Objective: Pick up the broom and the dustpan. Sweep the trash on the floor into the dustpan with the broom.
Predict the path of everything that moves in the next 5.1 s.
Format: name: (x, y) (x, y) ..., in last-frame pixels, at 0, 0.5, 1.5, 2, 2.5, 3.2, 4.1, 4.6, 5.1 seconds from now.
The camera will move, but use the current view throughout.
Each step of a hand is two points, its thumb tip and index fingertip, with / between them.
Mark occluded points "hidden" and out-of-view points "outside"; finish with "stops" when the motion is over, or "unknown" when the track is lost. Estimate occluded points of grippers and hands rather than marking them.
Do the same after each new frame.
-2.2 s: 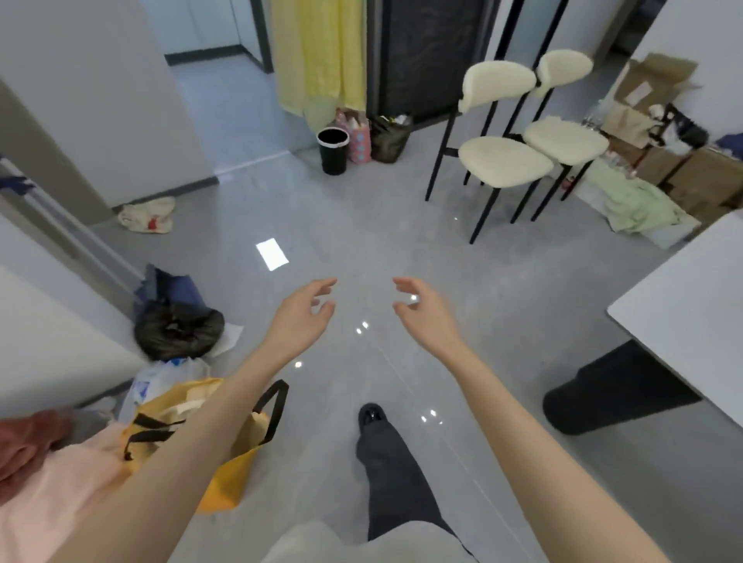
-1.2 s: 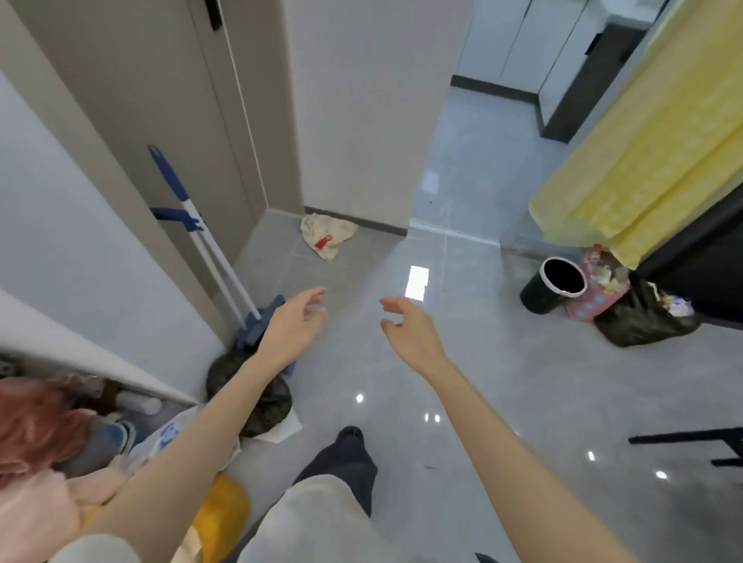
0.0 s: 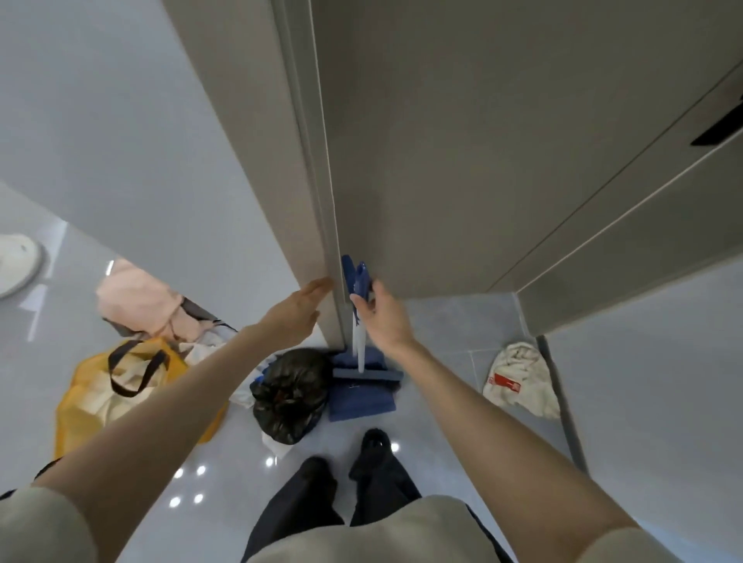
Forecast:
blue broom with white handle: (361, 331) (375, 368) (401, 414) (421, 418) (371, 490) outside outside outside outside
blue long-handled dustpan: (361, 395) (361, 397) (361, 402) (375, 400) (365, 454) outside outside outside outside
left hand: (315, 308)/(331, 276) (365, 326)/(378, 312) (353, 352)/(358, 346) (367, 404)/(355, 398) outside outside outside unknown
right hand: (352, 294)/(358, 288) (371, 348)/(379, 361) (423, 398)/(418, 429) (438, 384)/(446, 434) outside outside outside outside outside

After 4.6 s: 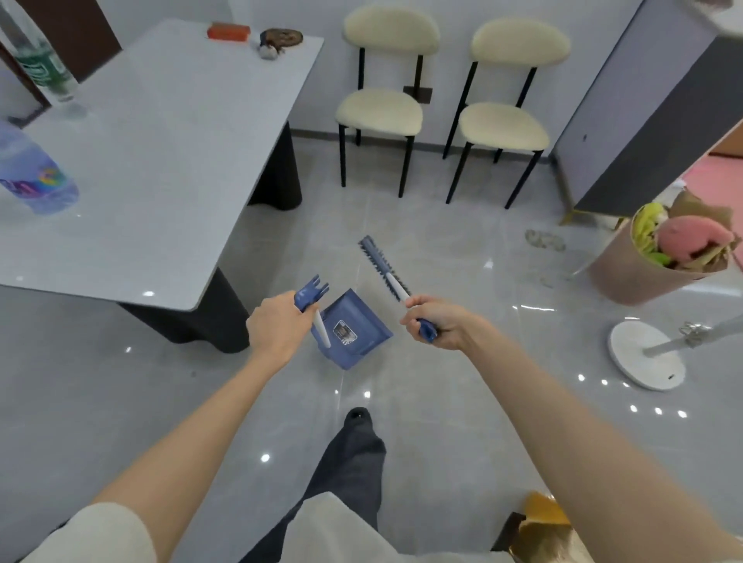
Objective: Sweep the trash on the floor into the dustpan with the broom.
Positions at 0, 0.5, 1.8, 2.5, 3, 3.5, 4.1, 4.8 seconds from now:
blue broom with white handle: (397, 288) (420, 172) (389, 194) (403, 214) (421, 229) (371, 225) (356, 243) (316, 298)
blue long-handled dustpan: (347, 331) (375, 186) (351, 183) (350, 245) (379, 237) (355, 257) (332, 282) (338, 369)
left hand: (313, 300)/(299, 314) (348, 166)/(338, 179) (329, 183)/(321, 192) (322, 239)/(312, 255) (350, 241)/(342, 255) (332, 266)/(332, 278) (309, 302)/(313, 311) (312, 395)/(319, 417)
right hand: (408, 322)/(411, 305) (421, 202)/(427, 186) (412, 208)/(414, 208) (425, 226)/(426, 231) (435, 242)/(434, 251) (400, 230)/(403, 241) (399, 254)/(405, 251) (351, 290)/(351, 295)

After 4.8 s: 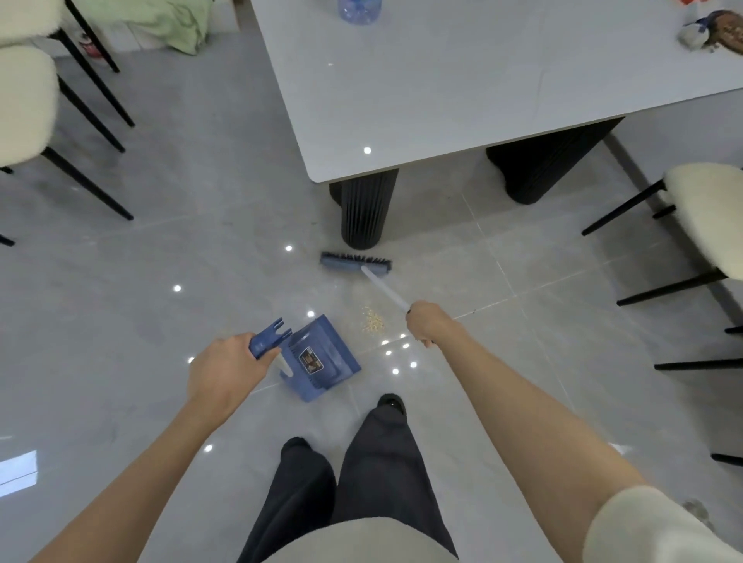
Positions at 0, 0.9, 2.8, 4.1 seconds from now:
blue broom with white handle: (387, 289) (436, 331) (318, 388) (146, 235)
blue long-handled dustpan: (315, 359) (305, 376) (237, 431) (122, 293)
left hand: (272, 346)/(253, 367) (276, 349)/(258, 361) (190, 409)/(169, 431) (32, 300)/(20, 332)
right hand: (416, 323)/(415, 325) (479, 372)/(476, 371) (363, 460)/(356, 446) (222, 266)/(205, 258)

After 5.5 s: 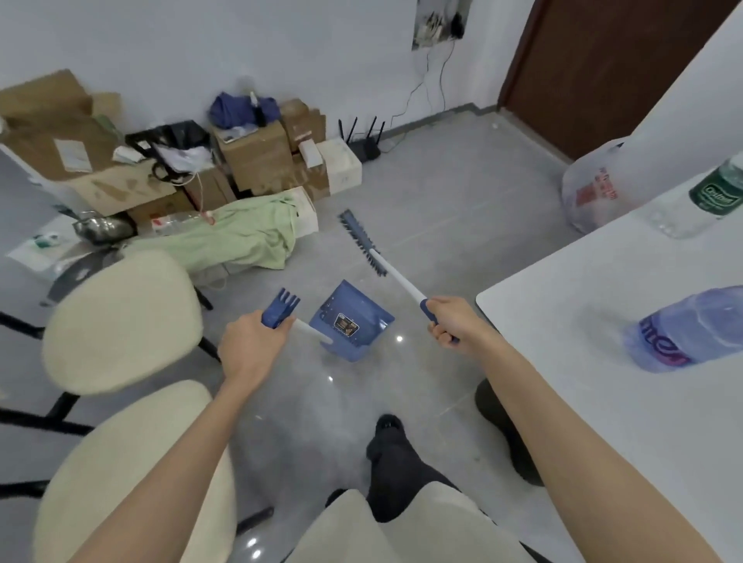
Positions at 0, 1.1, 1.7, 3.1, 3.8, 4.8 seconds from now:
blue broom with white handle: (398, 276) (506, 142) (554, 124) (536, 99) (518, 146) (594, 156)
blue long-handled dustpan: (348, 323) (457, 121) (511, 103) (484, 106) (479, 114) (514, 126)
left hand: (291, 313)/(278, 334) (436, 103)/(425, 111) (496, 86)/(484, 91) (472, 91)/(464, 95) (474, 104)/(464, 106) (507, 113)/(496, 114)
right hand: (432, 313)/(439, 314) (504, 160)/(495, 165) (551, 139)/(545, 142) (538, 119)/(540, 111) (523, 156)/(523, 166) (587, 168)/(595, 174)

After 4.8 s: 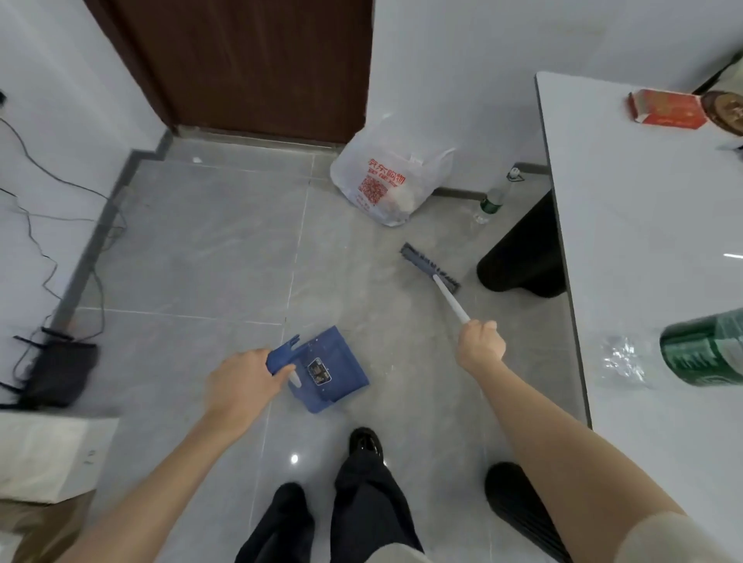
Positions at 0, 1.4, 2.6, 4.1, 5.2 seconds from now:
blue broom with white handle: (450, 300) (389, 329) (407, 451) (302, 512) (271, 518)
blue long-handled dustpan: (322, 370) (281, 382) (273, 480) outside outside
left hand: (289, 362)/(270, 371) (256, 378)/(239, 386) (239, 462)/(222, 462) outside outside
right hand: (470, 341)/(476, 328) (428, 379)/(423, 368) (428, 502)/(434, 502) (355, 531)/(361, 547) (313, 538)/(318, 544)

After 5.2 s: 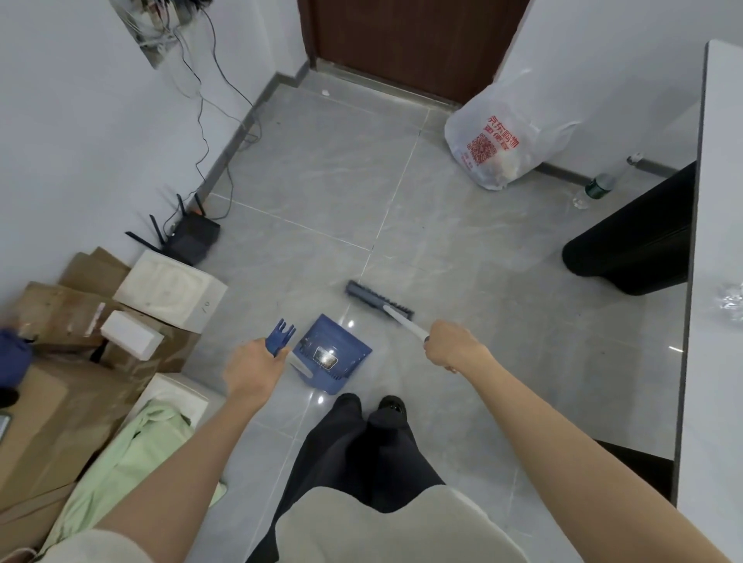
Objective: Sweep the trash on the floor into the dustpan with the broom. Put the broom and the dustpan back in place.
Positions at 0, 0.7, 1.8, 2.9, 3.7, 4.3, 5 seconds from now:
blue broom with white handle: (405, 323) (396, 339) outside hidden hidden hidden hidden
blue long-handled dustpan: (327, 356) (344, 347) (400, 507) outside hidden hidden hidden
left hand: (285, 345)/(274, 359) (336, 331)/(320, 353) (453, 521)/(440, 496) outside unknown
right hand: (436, 343)/(438, 351) (416, 344)/(413, 334) outside unknown

